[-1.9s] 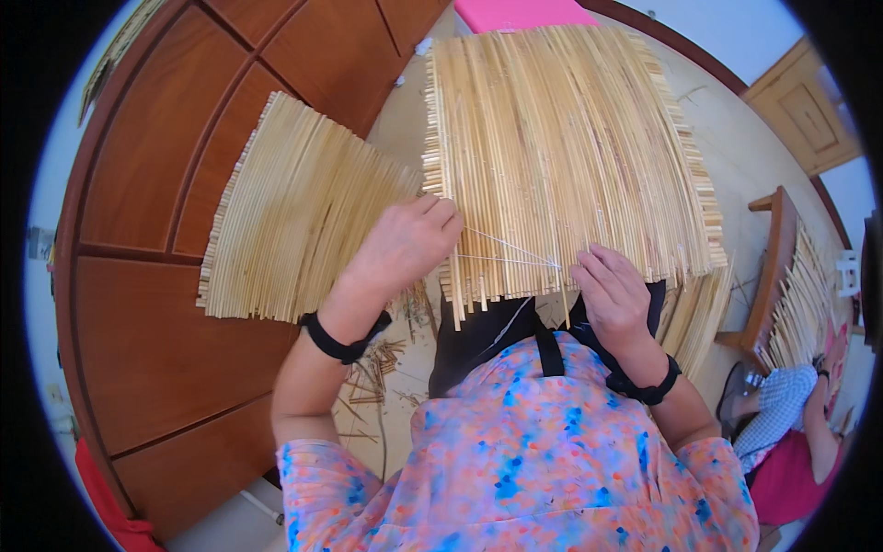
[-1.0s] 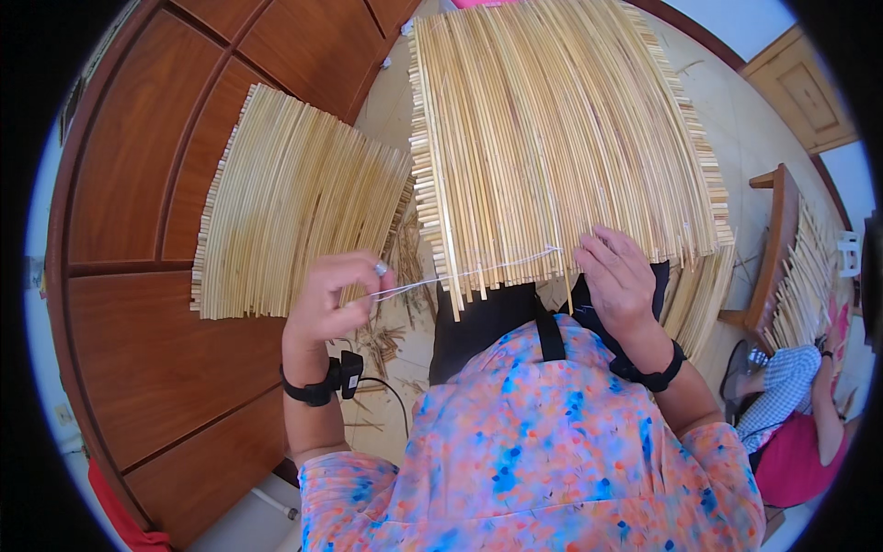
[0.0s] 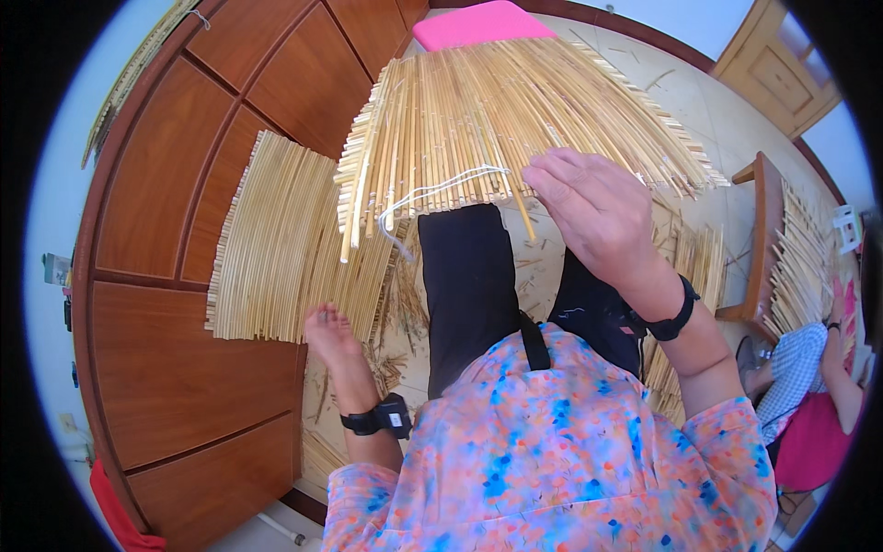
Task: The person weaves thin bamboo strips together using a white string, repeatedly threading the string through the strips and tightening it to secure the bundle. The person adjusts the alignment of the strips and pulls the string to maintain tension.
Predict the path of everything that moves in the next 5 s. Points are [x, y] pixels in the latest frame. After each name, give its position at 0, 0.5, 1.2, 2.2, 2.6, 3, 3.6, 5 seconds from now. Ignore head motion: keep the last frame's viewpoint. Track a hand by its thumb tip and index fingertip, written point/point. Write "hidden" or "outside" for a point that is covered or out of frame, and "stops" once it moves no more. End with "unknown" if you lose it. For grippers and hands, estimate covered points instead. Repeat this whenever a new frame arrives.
bamboo strip panel: [499, 117] [496, 110] [507, 132] [509, 148] [503, 149] [504, 151] [513, 155] [516, 165]
white string: [435, 188] [435, 176] [454, 240] [451, 277] [456, 270] [501, 299] [499, 263] [365, 299]
metal needle: hidden hidden [398, 322] hidden hidden [418, 314] [459, 296] hidden
left hand: [324, 302]/[316, 294] [507, 230]/[493, 200] [429, 311]/[417, 306] [374, 338]/[375, 330] [392, 274]/[395, 270] [399, 302]/[400, 296] [466, 334]/[443, 298] [309, 323]/[311, 317]
right hand: [550, 195]/[534, 172] [548, 185]/[533, 161] [531, 244]/[522, 227] [534, 258]/[526, 244] [534, 255]/[526, 244] [535, 258]/[526, 245] [523, 290]/[514, 263] [516, 304]/[516, 317]

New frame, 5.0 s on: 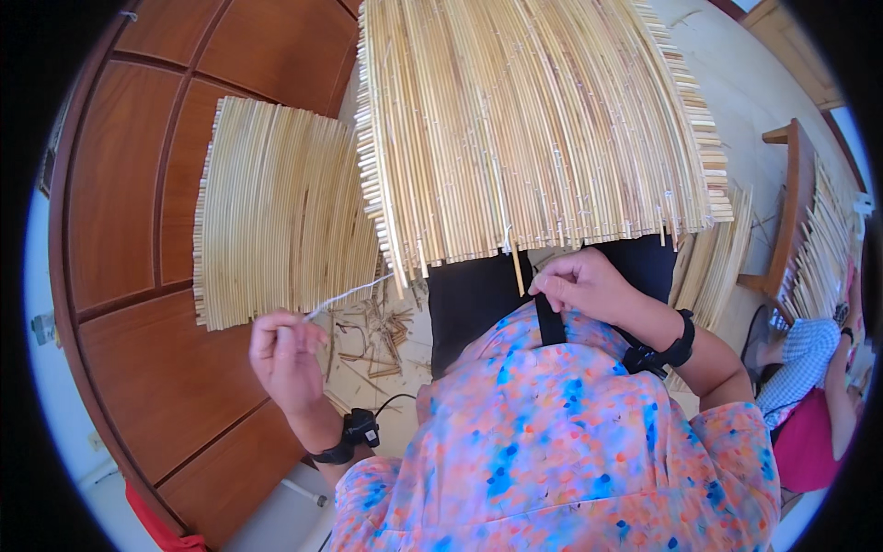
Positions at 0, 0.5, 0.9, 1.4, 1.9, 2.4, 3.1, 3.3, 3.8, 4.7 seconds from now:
white string: [352, 291] [376, 361] [334, 364] [496, 258] [495, 264] [483, 216] [486, 208] [483, 206] [496, 227] [510, 232]
metal needle: hidden hidden [165, 533] [333, 416] [499, 282] [492, 275] [484, 265] [466, 260] [467, 267] [467, 278]
left hand: [292, 329]/[293, 324] [265, 475]/[273, 479] [152, 496]/[162, 491] [410, 343]/[396, 316] [490, 286]/[486, 278] [394, 200]/[391, 181] [467, 267]/[458, 261] [456, 272]/[452, 270] [446, 282]/[441, 281] [453, 291]/[451, 287]
right hand: [529, 286]/[529, 296] [532, 236]/[530, 238] [531, 226]/[531, 240] [529, 231]/[519, 245] [532, 226]/[520, 250] [527, 233]/[518, 250] [544, 254]/[535, 237] [534, 255]/[522, 230] [550, 253]/[526, 232] [553, 248]/[515, 218]

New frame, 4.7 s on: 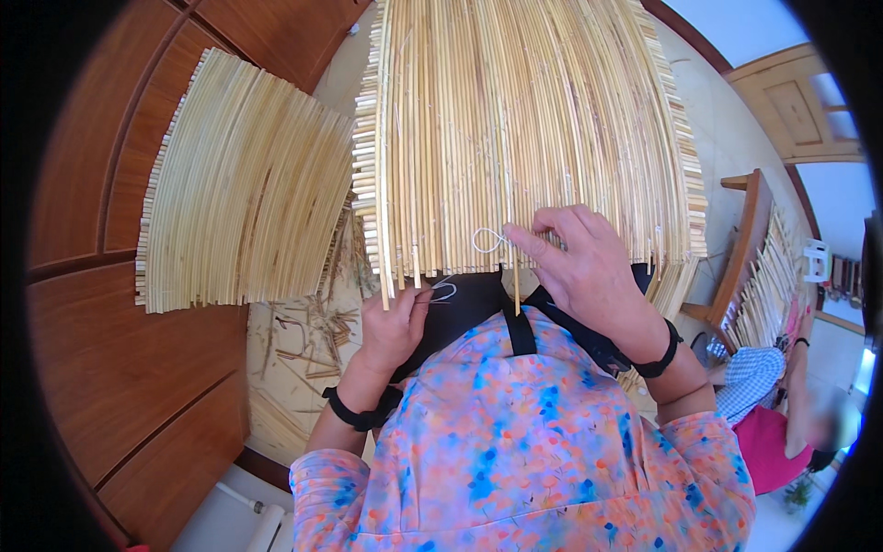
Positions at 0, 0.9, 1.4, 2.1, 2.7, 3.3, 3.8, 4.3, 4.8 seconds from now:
white string: [488, 241] [393, 290] [391, 286] [393, 286] hidden hidden [325, 299] [393, 290] [391, 288]
metal needle: [439, 283] hidden hidden hidden hidden hidden hidden [501, 313] [498, 311]
left hand: [422, 295]/[422, 290] [360, 303]/[359, 301] [360, 298]/[358, 296] [368, 301]/[366, 297] [359, 291]/[359, 289] [357, 276]/[355, 275] [316, 318]/[309, 306] [502, 319]/[492, 289] [495, 313]/[490, 285]
right hand: [542, 263]/[514, 230] [543, 263]/[513, 231] [539, 263]/[516, 232] [538, 263]/[523, 244] [543, 268]/[523, 241] [539, 266]/[522, 242] [532, 330]/[525, 316] [525, 246]/[513, 267] [521, 247]/[518, 269]

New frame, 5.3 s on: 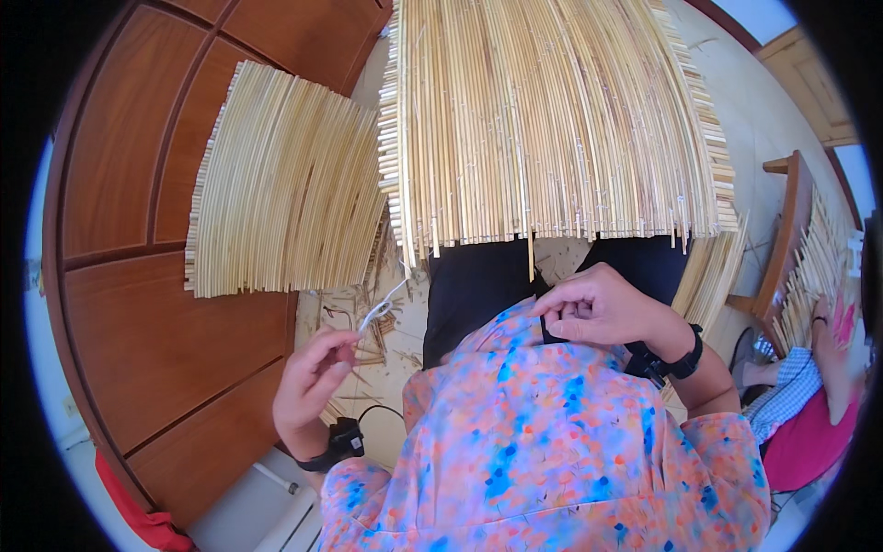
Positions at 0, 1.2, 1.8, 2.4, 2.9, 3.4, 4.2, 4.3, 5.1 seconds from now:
bamboo strip panel: [546, 103] [530, 84] outside outside outside outside outside outside outside
white string: [379, 309] [497, 238] outside outside outside outside outside outside outside
metal needle: hidden [511, 272] [568, 7] hidden outside outside outside outside hidden
left hand: [346, 364]/[352, 337] [491, 290]/[497, 280] [540, 59]/[541, 40] outside outside [562, 40]/[562, 22] outside outside outside
right hand: [547, 322]/[534, 309] [586, 210]/[564, 186] outside unknown

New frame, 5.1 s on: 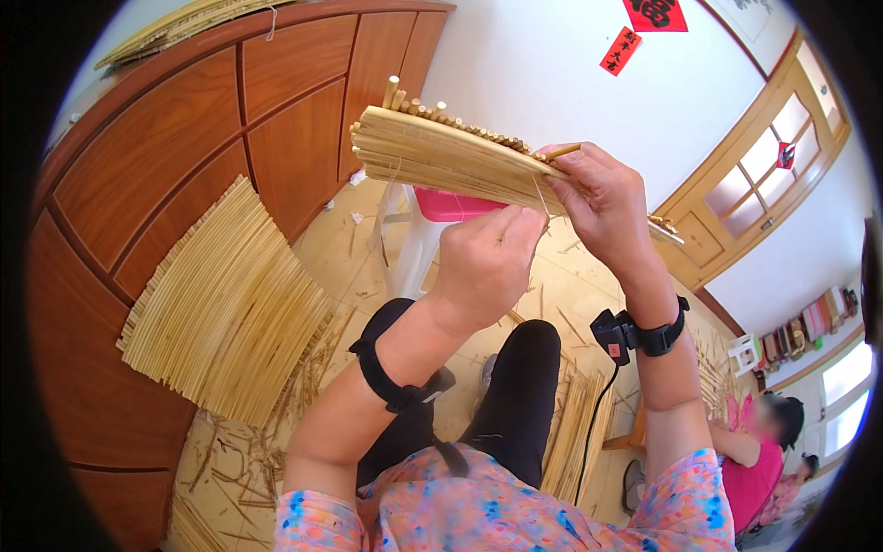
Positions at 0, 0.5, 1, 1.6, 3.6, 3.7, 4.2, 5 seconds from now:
bamboo strip panel: [499, 171] [492, 172] [496, 167] [460, 238] [478, 194] [481, 181] [478, 173] [440, 251]
white string: [396, 179] [381, 183] [387, 173] hidden [500, 235] [504, 217] [369, 176] hidden
metal needle: [541, 195] [540, 201] [548, 193] hidden [493, 232] [470, 233] [502, 196] hidden
left hand: [535, 216]/[534, 215] [545, 235]/[539, 236] [546, 231]/[545, 224] [438, 342]/[443, 335] [475, 275]/[479, 256] [484, 258]/[488, 240] [483, 234]/[489, 218] [446, 346]/[449, 337]
right hand: [550, 177]/[546, 159] [553, 184]/[542, 164] [556, 172]/[550, 153] [508, 294]/[497, 272] [525, 211]/[521, 185] [539, 195]/[531, 170] [543, 180]/[532, 157] [488, 328]/[472, 302]

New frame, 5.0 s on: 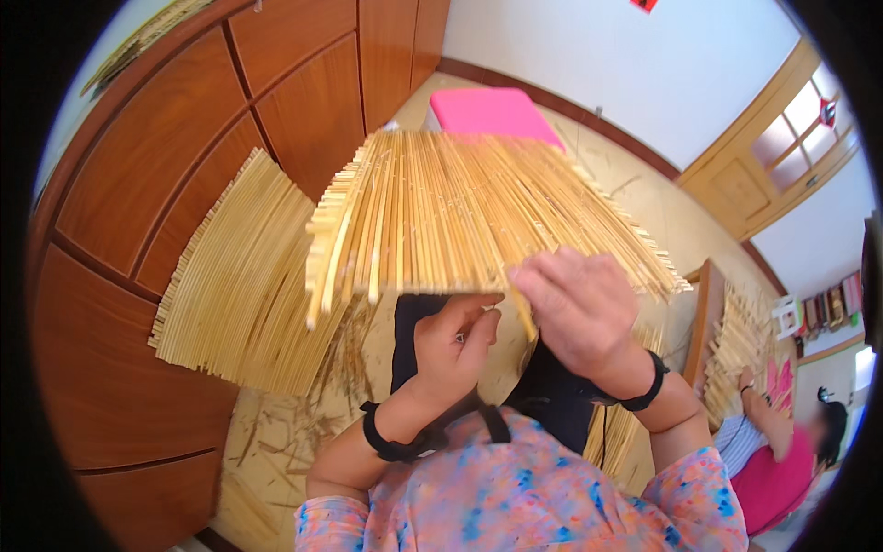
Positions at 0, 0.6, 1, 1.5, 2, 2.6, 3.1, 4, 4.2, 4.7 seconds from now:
bamboo strip panel: [476, 207] [478, 260] [476, 260] [483, 259] [492, 245] stops
left hand: [489, 312]/[492, 301] [464, 379]/[468, 359] [461, 377]/[463, 354] [471, 377]/[471, 346] [475, 365]/[482, 333] [463, 355]/[470, 328] [466, 354]/[471, 325] [465, 355]/[457, 318] [463, 356]/[455, 318] [454, 353]/[440, 316]
right hand: [535, 294]/[517, 266] [511, 381]/[492, 362] [511, 382]/[493, 362] [511, 375]/[495, 355] [519, 364]/[502, 342] [518, 365]/[505, 344] [519, 369]/[504, 343] [515, 368]/[501, 346] [510, 364]/[497, 346] [506, 366]/[494, 348]

